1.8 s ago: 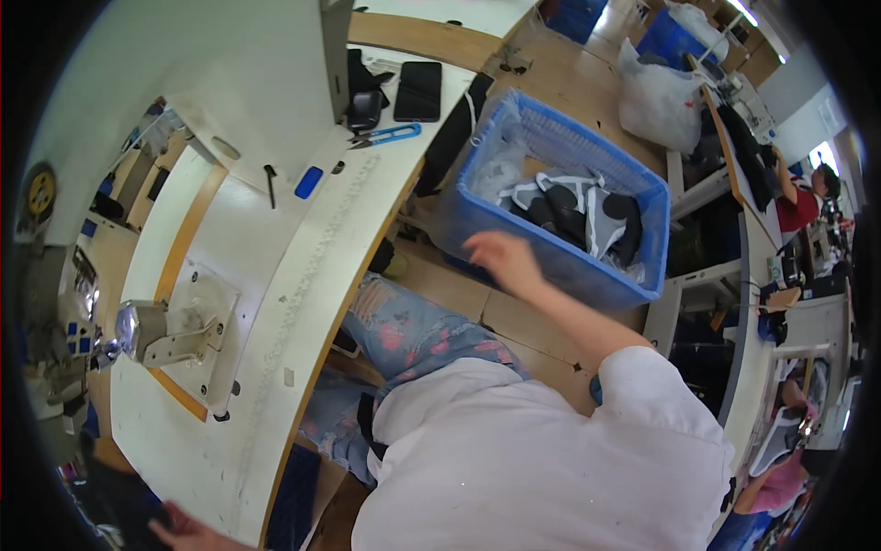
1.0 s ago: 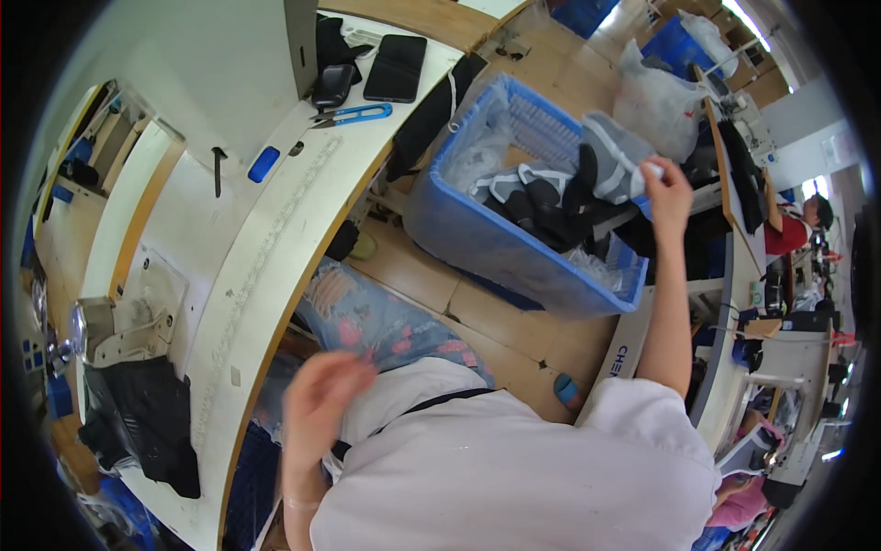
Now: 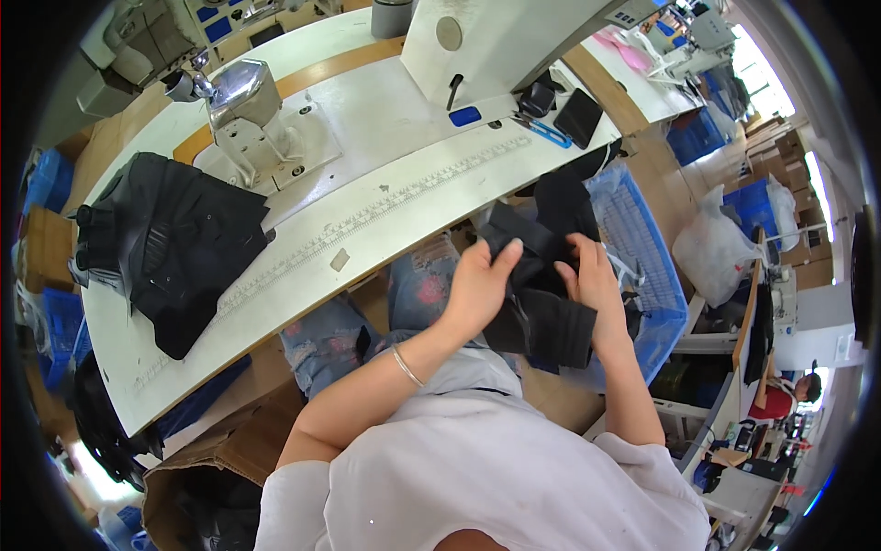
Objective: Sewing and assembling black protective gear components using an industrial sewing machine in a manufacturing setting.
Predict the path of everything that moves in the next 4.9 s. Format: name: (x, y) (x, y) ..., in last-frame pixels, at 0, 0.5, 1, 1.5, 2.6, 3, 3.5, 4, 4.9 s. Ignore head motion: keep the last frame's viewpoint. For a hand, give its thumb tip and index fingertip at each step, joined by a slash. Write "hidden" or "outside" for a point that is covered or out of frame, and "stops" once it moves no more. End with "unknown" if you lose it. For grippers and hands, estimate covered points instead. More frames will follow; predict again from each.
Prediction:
black molded armor panel: (172, 248) (172, 248) (172, 248) (172, 248) (147, 250) (173, 284) (183, 291) (186, 283) (192, 282)
black and gray fabric piece with ribbed cuff: (544, 275) (477, 279) (178, 261) (207, 259) (150, 222) (116, 203) (126, 177) (149, 162) (165, 160)
left hand: (516, 243)/(520, 243) (512, 274)/(476, 219) (236, 224)/(225, 190) (247, 286)/(358, 225) (222, 240)/(205, 186) (171, 200)/(160, 185) (167, 161)/(171, 163) (167, 154)/(166, 159) (170, 154)/(162, 163)
right hand: (554, 265)/(569, 235) (516, 179)/(530, 198) (310, 135)/(341, 129) (311, 126)/(338, 118) (278, 120)/(296, 116) (276, 96)/(261, 84) (276, 90)/(255, 83) (283, 88)/(270, 90) (278, 76)/(286, 82)

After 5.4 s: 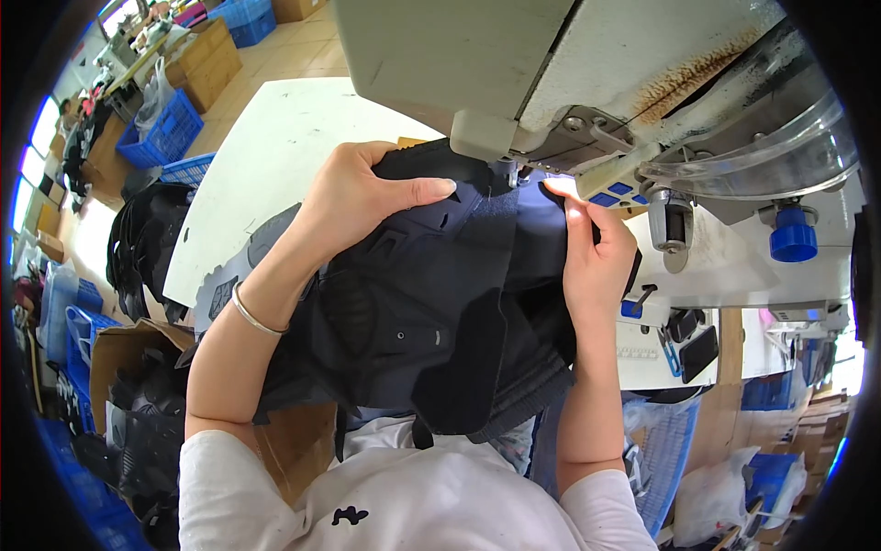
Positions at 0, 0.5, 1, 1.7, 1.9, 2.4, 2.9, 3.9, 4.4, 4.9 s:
black molded armor panel: (383, 303) (361, 296) (380, 297) (379, 283) (379, 284) (386, 275) (381, 266) (383, 248) (387, 243) (368, 240)
black and gray fabric piece with ribbed cuff: (537, 317) (531, 323) (541, 315) (543, 301) (538, 299) (548, 287) (548, 277) (555, 269) (564, 266) (582, 262)
left hand: (443, 185)/(419, 174) (446, 162)/(433, 180) (450, 174)/(429, 176) (444, 157)/(436, 158) (445, 158)/(434, 165) (447, 150)/(434, 148) (448, 141)/(440, 150) (445, 131)/(434, 125) (411, 122)/(394, 76) (476, 310)/(481, 281)
right hand: (571, 204)/(571, 211) (571, 200)/(574, 209) (571, 203)/(574, 209) (575, 197)/(574, 194) (571, 199)/(572, 195) (568, 198)/(581, 202) (566, 199)/(587, 179) (570, 179)/(572, 173) (568, 350)/(538, 305) (529, 307)/(561, 279)

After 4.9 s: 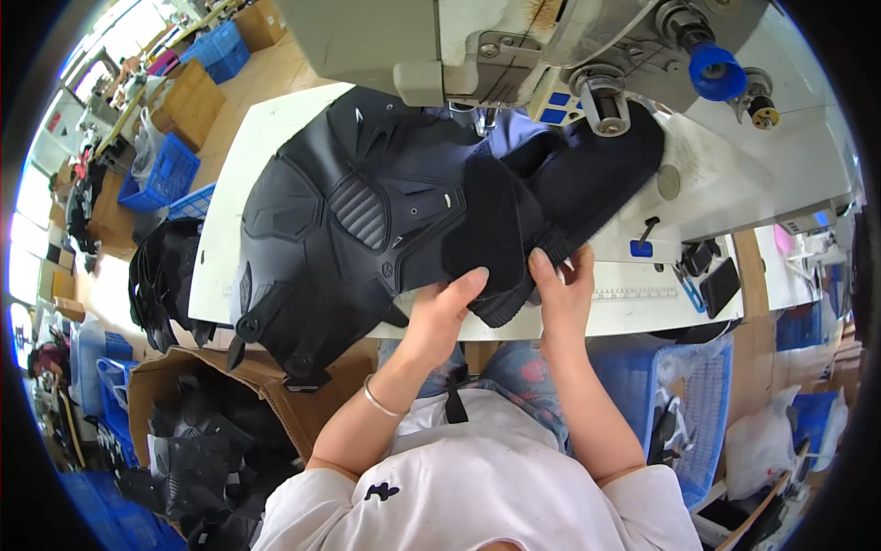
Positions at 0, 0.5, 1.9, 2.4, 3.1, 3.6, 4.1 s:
black molded armor panel: (369, 220) (366, 208) (357, 202) (357, 190) (351, 167) (354, 151) (370, 150)
left hand: (478, 263)/(480, 239) (448, 278)/(464, 221) (475, 249)/(483, 226) (468, 226)/(471, 204) (448, 228)/(464, 195) (411, 205)/(443, 177) (427, 255)/(394, 206)
right hand: (530, 254)/(560, 225) (519, 248)/(534, 222) (522, 237)/(530, 214) (496, 238)/(510, 213) (483, 247)/(497, 213) (467, 242)/(488, 212) (475, 240)/(490, 212)

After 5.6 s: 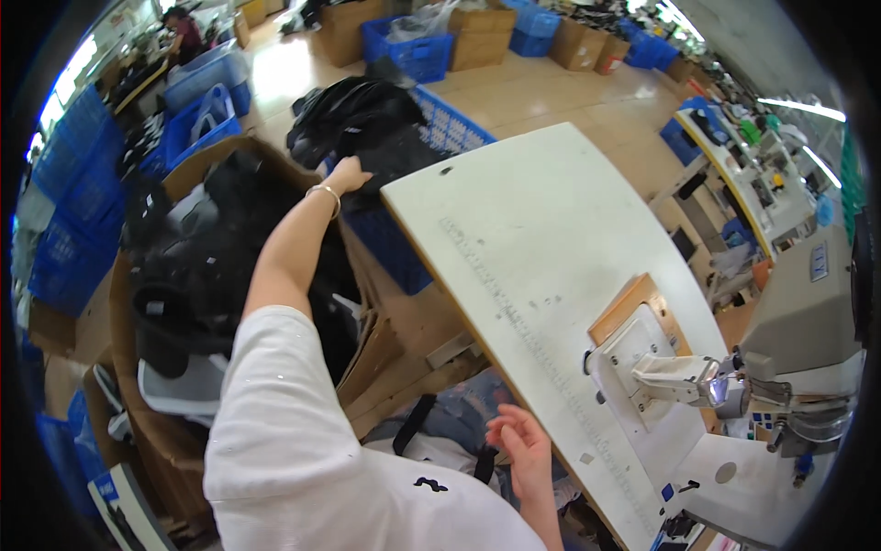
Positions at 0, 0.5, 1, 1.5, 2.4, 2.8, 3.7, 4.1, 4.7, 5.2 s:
black molded armor panel: (390, 154) (414, 124) (516, 92) (593, 285) (594, 289) (594, 289) (597, 278) (591, 300) (579, 315) (574, 355)
black and gray fabric piece with ribbed cuff: hidden hidden outside outside outside outside (658, 502) (716, 474) (738, 456) (736, 460)
left hand: (370, 176)/(357, 165) (441, 110)/(423, 111) (558, 165)/(568, 176) (585, 369)/(584, 400) outside outside (607, 354)/(653, 338) (622, 347)/(649, 308) (691, 291)/(678, 285) (691, 321)/(674, 315)
right hand: (504, 428)/(501, 409) (519, 449)/(517, 434) (510, 460)/(511, 443) outside outside outside (670, 467)/(676, 465) (693, 434)/(702, 419) (705, 407)/(715, 394) (703, 407)/(712, 393)

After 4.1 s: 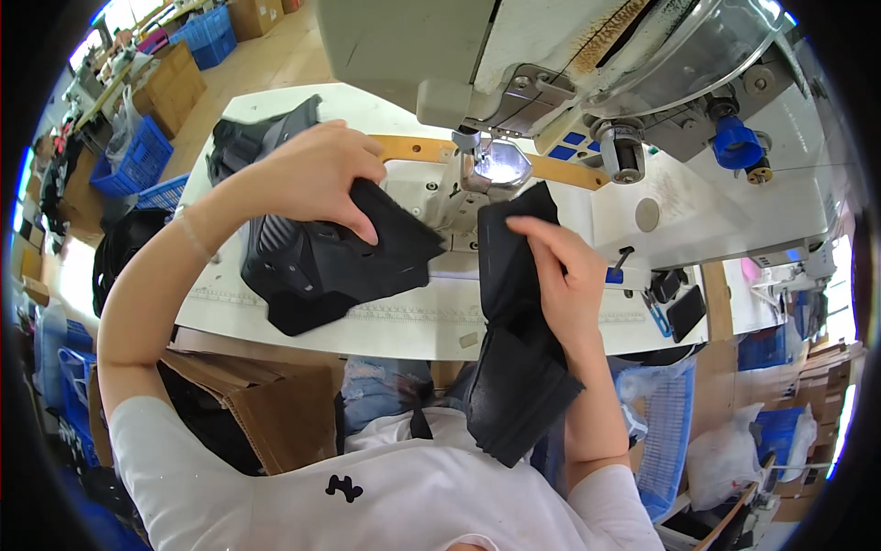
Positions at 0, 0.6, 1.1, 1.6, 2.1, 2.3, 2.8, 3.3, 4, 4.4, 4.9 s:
black molded armor panel: (317, 227) (303, 260) (337, 290) (343, 283) stops
black and gray fabric piece with ribbed cuff: (520, 331) (527, 280) (539, 282) (541, 276) (536, 271) (536, 270) (526, 272) (524, 272) (525, 267) stops
left hand: (362, 240)/(347, 184) (335, 137)/(331, 143) (378, 152)/(371, 163) (383, 156)/(375, 162) (384, 158)/(375, 162) (390, 156)/(377, 162) stops
right hand: (533, 234)/(523, 212) (517, 197)/(514, 174) (517, 197)/(514, 174) (516, 196)/(512, 175) (515, 197)/(513, 177) (518, 195)/(516, 175) (520, 193)/(517, 174) (519, 192)/(517, 171) (521, 185)/(518, 166) (518, 193)/(517, 171) (520, 194)/(518, 174)

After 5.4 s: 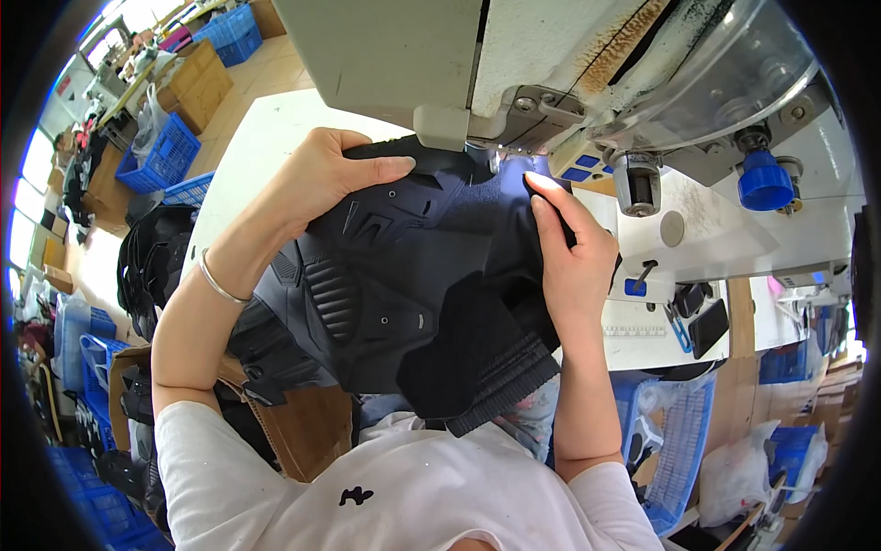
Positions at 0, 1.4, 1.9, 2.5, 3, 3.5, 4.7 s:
black molded armor panel: (366, 287) (364, 283) (347, 277) (371, 288) (373, 277) (372, 271) (381, 254)
black and gray fabric piece with ribbed cuff: (519, 303) (531, 296) (530, 299) (547, 297) (544, 286) (541, 276) (552, 270)
left hand: (408, 166)/(395, 166) (412, 148)/(409, 183) (409, 137)/(405, 173) (407, 149)/(403, 183) (407, 139)/(403, 172) (414, 139)/(408, 171) (408, 127)/(408, 132)
right hand: (538, 206)/(537, 185) (548, 195)/(545, 177) (546, 189)/(551, 193) (553, 188)/(552, 175) (549, 183)/(554, 172) (542, 178)/(556, 183) (556, 171)/(559, 153)

